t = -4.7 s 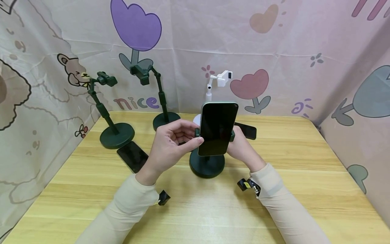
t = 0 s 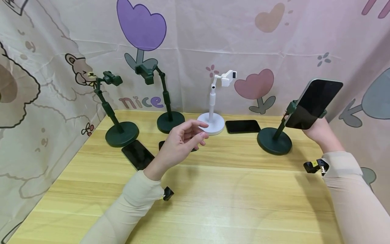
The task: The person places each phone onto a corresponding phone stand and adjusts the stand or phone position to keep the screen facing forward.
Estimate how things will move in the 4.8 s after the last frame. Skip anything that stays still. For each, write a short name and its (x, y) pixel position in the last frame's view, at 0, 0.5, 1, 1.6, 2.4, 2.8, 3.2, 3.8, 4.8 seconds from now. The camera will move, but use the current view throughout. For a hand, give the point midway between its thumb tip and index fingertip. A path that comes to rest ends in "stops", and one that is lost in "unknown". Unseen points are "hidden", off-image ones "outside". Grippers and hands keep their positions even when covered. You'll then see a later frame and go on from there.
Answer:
left hand: (203, 132) (203, 133) (203, 133) (202, 133) (200, 133) (197, 131) (197, 131) (197, 127) (198, 123)

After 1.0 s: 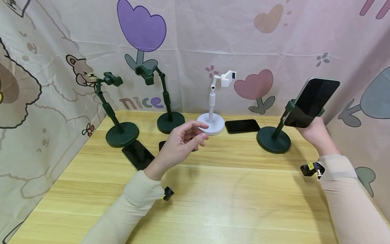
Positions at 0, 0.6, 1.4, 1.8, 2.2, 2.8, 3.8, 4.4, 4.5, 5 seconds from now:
left hand: (203, 133) (202, 133) (200, 133) (197, 131) (197, 131) (197, 127) (198, 123) (199, 123) stops
right hand: (290, 117) (287, 124) (268, 136) (254, 132) (238, 124) (221, 107) (210, 95) (209, 98) (209, 99) (210, 104)

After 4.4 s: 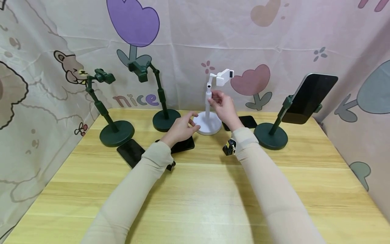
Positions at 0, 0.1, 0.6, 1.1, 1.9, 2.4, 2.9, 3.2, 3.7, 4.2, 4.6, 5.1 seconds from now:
white phone stand: (208, 102) (208, 103) (210, 107) (212, 113) (214, 120) (214, 125) (213, 130) (214, 132) (214, 135) stops
left hand: (195, 121) (195, 121) (196, 124) (199, 126) (199, 133) (198, 135) (198, 138) (199, 139) (199, 141) stops
right hand: (205, 95) (205, 96) (206, 101) (209, 106) (211, 114) (211, 120) (211, 122) (212, 124) (211, 126) (209, 128) stops

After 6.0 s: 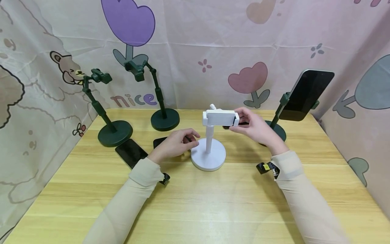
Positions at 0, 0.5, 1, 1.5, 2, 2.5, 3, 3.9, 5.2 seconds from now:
black smartphone: (241, 122) (241, 122) (241, 122) (241, 122) (227, 126) (224, 126) (220, 127) (225, 131) (223, 134)
right hand: (228, 122) (233, 119) (230, 121) (228, 123) (228, 123) (227, 123) (222, 123) (211, 125) (209, 126)

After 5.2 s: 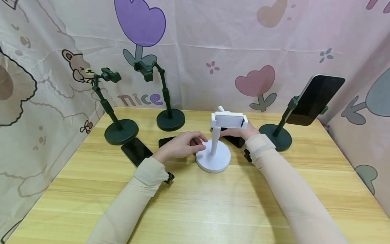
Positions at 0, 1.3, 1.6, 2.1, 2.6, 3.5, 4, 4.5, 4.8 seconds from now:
black smartphone: (232, 136) (234, 129) (234, 127) (235, 120) (238, 113) (243, 97) (249, 91) (256, 86) (261, 84)
left hand: (203, 146) (202, 141) (203, 139) (204, 136) (206, 132) (210, 133) stops
right hand: (214, 128) (230, 115) (234, 115) (240, 113) (238, 108) (241, 93) (249, 83) (257, 74) (262, 68)

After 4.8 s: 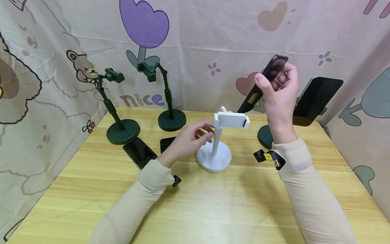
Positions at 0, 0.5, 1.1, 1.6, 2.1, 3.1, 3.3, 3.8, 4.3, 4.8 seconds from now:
black smartphone: (262, 85) (269, 81) (278, 76) (282, 72) (282, 74) (268, 83) (268, 83) (267, 87) (263, 90) (256, 91)
left hand: (211, 132) (212, 133) (211, 131) (211, 131) (209, 126) (212, 124) stops
right hand: (263, 69) (268, 64) (276, 58) (281, 54) (281, 56) (267, 66) (267, 67) (264, 70) (262, 73) (250, 76)

